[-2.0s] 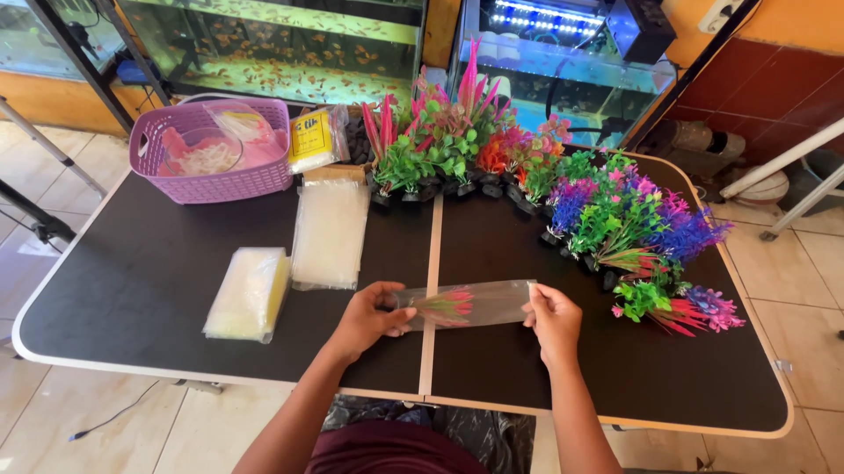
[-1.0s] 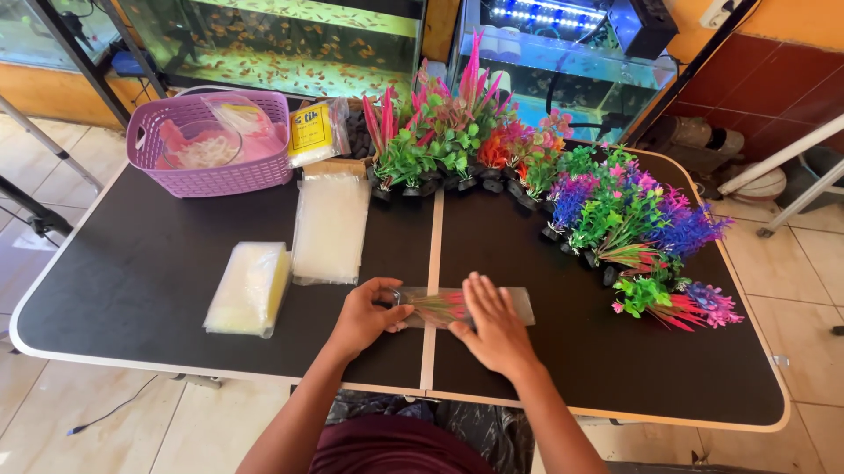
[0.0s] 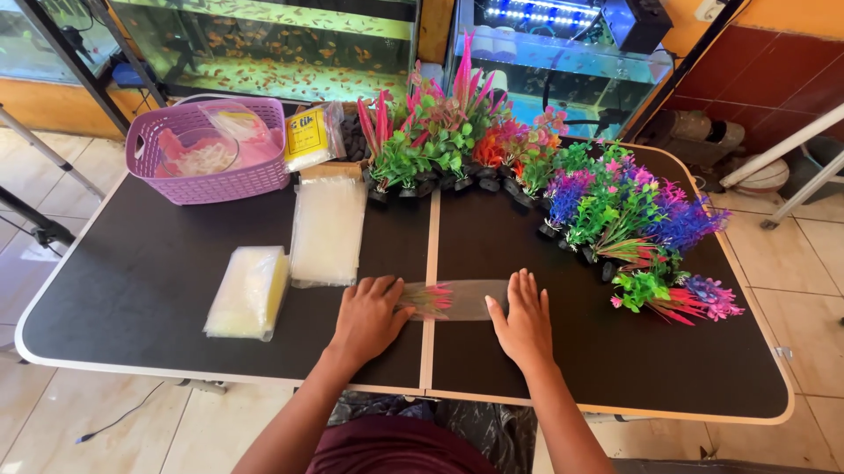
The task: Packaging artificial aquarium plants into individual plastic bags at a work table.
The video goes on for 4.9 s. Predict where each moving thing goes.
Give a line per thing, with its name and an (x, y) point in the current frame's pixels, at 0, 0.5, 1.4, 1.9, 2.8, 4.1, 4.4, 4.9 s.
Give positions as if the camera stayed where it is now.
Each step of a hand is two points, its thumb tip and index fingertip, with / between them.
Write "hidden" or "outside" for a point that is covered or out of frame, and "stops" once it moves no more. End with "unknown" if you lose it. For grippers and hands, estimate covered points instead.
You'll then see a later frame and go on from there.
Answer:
pink and green spiky plant in a clear bag: (451, 300) (447, 296) (522, 285) (573, 309) (648, 333) (608, 313) (604, 329) (605, 323)
left hand: (410, 313)/(401, 282) (443, 321)/(435, 284) (451, 309)/(451, 291) (450, 308)/(450, 292) (450, 308)/(450, 291) (469, 319)/(470, 301) stops
right hand: (487, 299)/(513, 276) (473, 315)/(486, 284) (525, 342)/(515, 310) (575, 361)/(581, 346) (692, 373)/(691, 344) (618, 340)/(648, 318) (612, 364)/(638, 362) (590, 338)/(620, 308)

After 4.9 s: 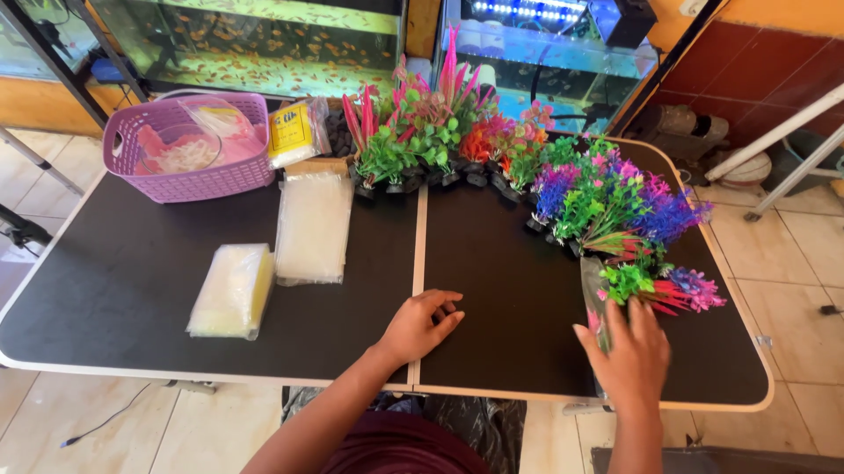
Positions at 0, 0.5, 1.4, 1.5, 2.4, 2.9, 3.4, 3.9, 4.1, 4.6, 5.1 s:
pink and green spiky plant in a clear bag: (595, 316) (596, 283) (586, 276) (584, 272) (590, 318) stops
long clear plastic bag: hidden hidden hidden hidden hidden hidden hidden hidden (239, 272) (249, 244) (282, 239)
left hand: (459, 316)/(461, 298) (457, 318)/(462, 300) (457, 320)/(461, 302) (457, 321)/(461, 302) (457, 318)/(462, 302) (332, 319)/(329, 302) (238, 311)/(241, 300) (253, 297)/(237, 285) (234, 295)/(239, 288) (241, 224)/(234, 228) (287, 192)/(283, 197)
right hand: (580, 331)/(610, 301) (560, 319)/(582, 294) (550, 284)/(575, 274) (545, 277)/(573, 269) (466, 303)/(486, 280) stops

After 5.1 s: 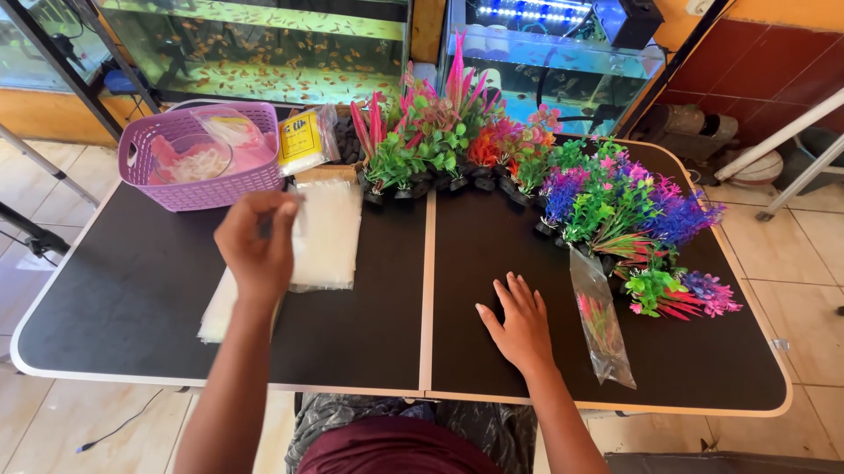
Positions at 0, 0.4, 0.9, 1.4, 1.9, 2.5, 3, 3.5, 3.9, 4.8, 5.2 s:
long clear plastic bag: (293, 244) (402, 263) (430, 291) (434, 315) (433, 312) (431, 314) (429, 309) (429, 304) (451, 276) (460, 255) (453, 257)
left hand: (298, 198)/(293, 202) (350, 214)/(353, 220) (366, 242)/(367, 243) (366, 293)/(365, 281) (365, 294)/(350, 268) (368, 295)/(361, 277) (378, 304)/(363, 277) (371, 295)/(357, 276) (386, 302)/(378, 284) (440, 316)/(443, 311) (431, 304)/(430, 300)
right hand: (478, 307)/(495, 283) (447, 363)/(462, 291) (479, 314)/(484, 294) (505, 312)/(512, 290) (507, 310)/(513, 296) (503, 313)/(508, 296) (501, 312)/(507, 297) (497, 317)/(504, 296) (508, 307)/(507, 299) (454, 311)/(462, 299) (453, 315)/(458, 319)

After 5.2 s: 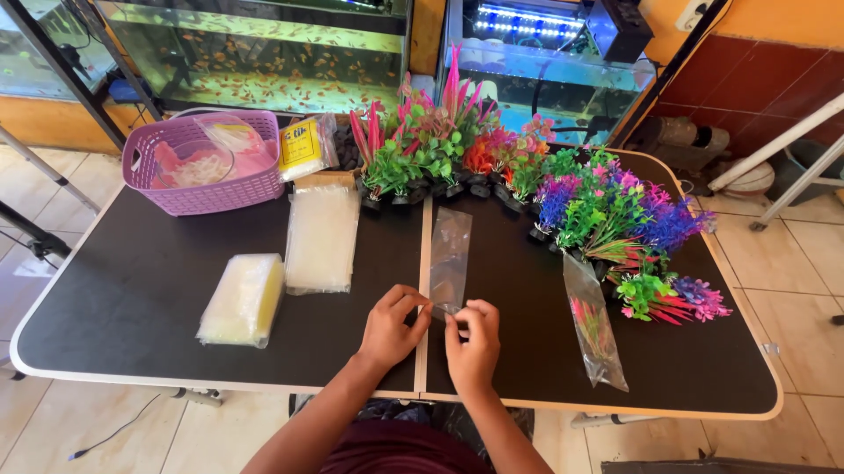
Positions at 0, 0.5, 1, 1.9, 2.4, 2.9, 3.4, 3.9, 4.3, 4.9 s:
long clear plastic bag: (450, 261) (438, 261) (422, 267) (412, 276) (413, 283) (419, 288) (422, 290) (426, 297) (428, 303) (428, 303)
left hand: (428, 306)/(427, 303) (439, 319)/(440, 316) (429, 298)/(431, 309) (410, 284)/(408, 278) (403, 277)/(403, 272) (385, 268)/(395, 267) (383, 272)/(382, 265) (384, 268)/(383, 267) (374, 263)/(375, 266) (364, 261)/(370, 268)
right hand: (449, 318)/(455, 321) (444, 322)/(438, 306) (439, 320)/(449, 290) (463, 333)/(443, 319) (448, 324)/(449, 303) (461, 322)/(467, 297) (486, 324)/(477, 320) (473, 329)/(474, 310) (467, 337)/(468, 310) (468, 344)/(475, 309)

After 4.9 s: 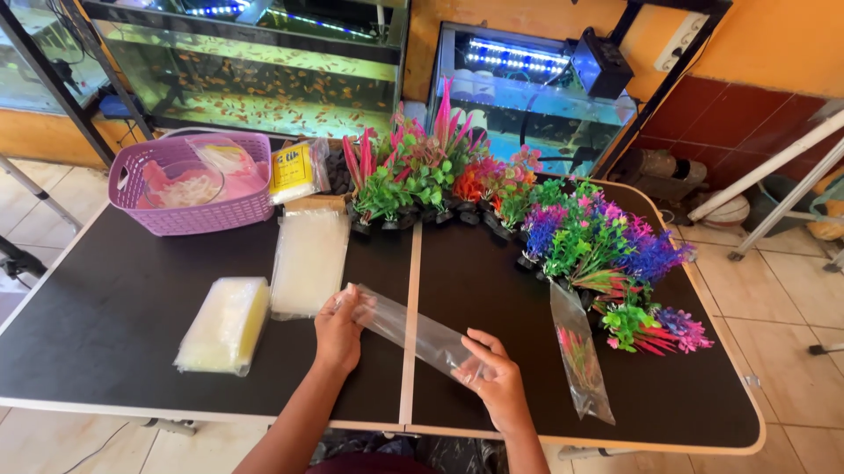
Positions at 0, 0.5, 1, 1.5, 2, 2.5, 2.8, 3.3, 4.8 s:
long clear plastic bag: (415, 332) (422, 320) (441, 307) (414, 291) (414, 292) (412, 293) (408, 294) (402, 297) (433, 297)
green leafy artificial plant with a pink bud: (628, 324) (628, 324) (628, 324) (628, 324) (628, 324) (628, 324) (628, 324) (628, 324) (465, 350)
left hand: (352, 288)/(357, 295) (385, 302)/(384, 290) (398, 312)/(363, 279) (430, 353)/(421, 341) (416, 340)/(414, 341) (420, 350)/(428, 347) (420, 350)/(422, 350) (416, 351)/(426, 341) (445, 386)/(436, 329)
right hand: (455, 374)/(462, 338) (458, 366)/(468, 333) (471, 355)/(487, 329) (432, 358)/(425, 328) (431, 348)/(433, 336) (433, 350)/(439, 333) (429, 348)/(431, 335) (453, 348)/(453, 340) (476, 334)/(481, 332)

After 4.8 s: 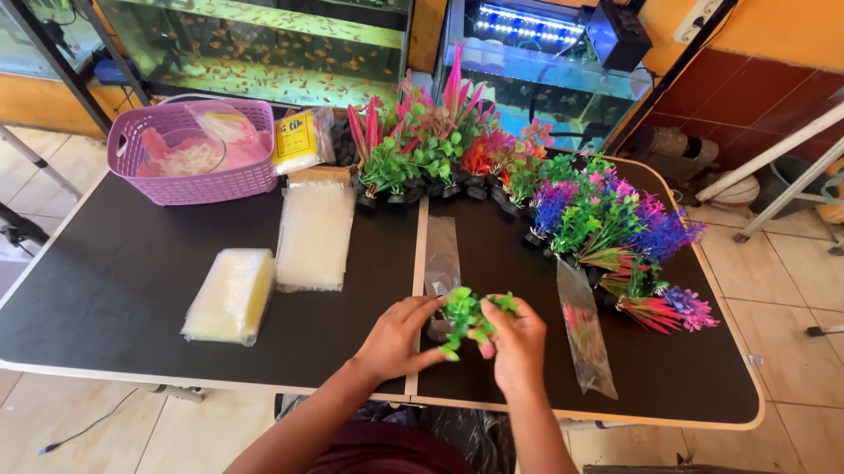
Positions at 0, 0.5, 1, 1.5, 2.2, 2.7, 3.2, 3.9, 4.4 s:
green leafy artificial plant with a pink bud: (472, 320) (422, 294) (441, 305) (442, 311) (446, 317) (444, 322) (439, 324) (452, 317) (447, 331)
left hand: (452, 354)/(444, 299) (431, 327)/(430, 319) (429, 326)/(434, 318) (434, 335)/(435, 326) (432, 348)/(429, 329) (436, 347)/(425, 325) (431, 339)/(438, 307) (424, 342)/(440, 311) (426, 344)/(442, 311)
right hand: (484, 305)/(488, 303) (451, 323)/(463, 285) (435, 331)/(444, 321) (447, 326)/(450, 326) (461, 326)/(484, 302) (450, 328)/(497, 294) (445, 334)/(495, 299) (459, 327)/(479, 303) (470, 327)/(486, 303)

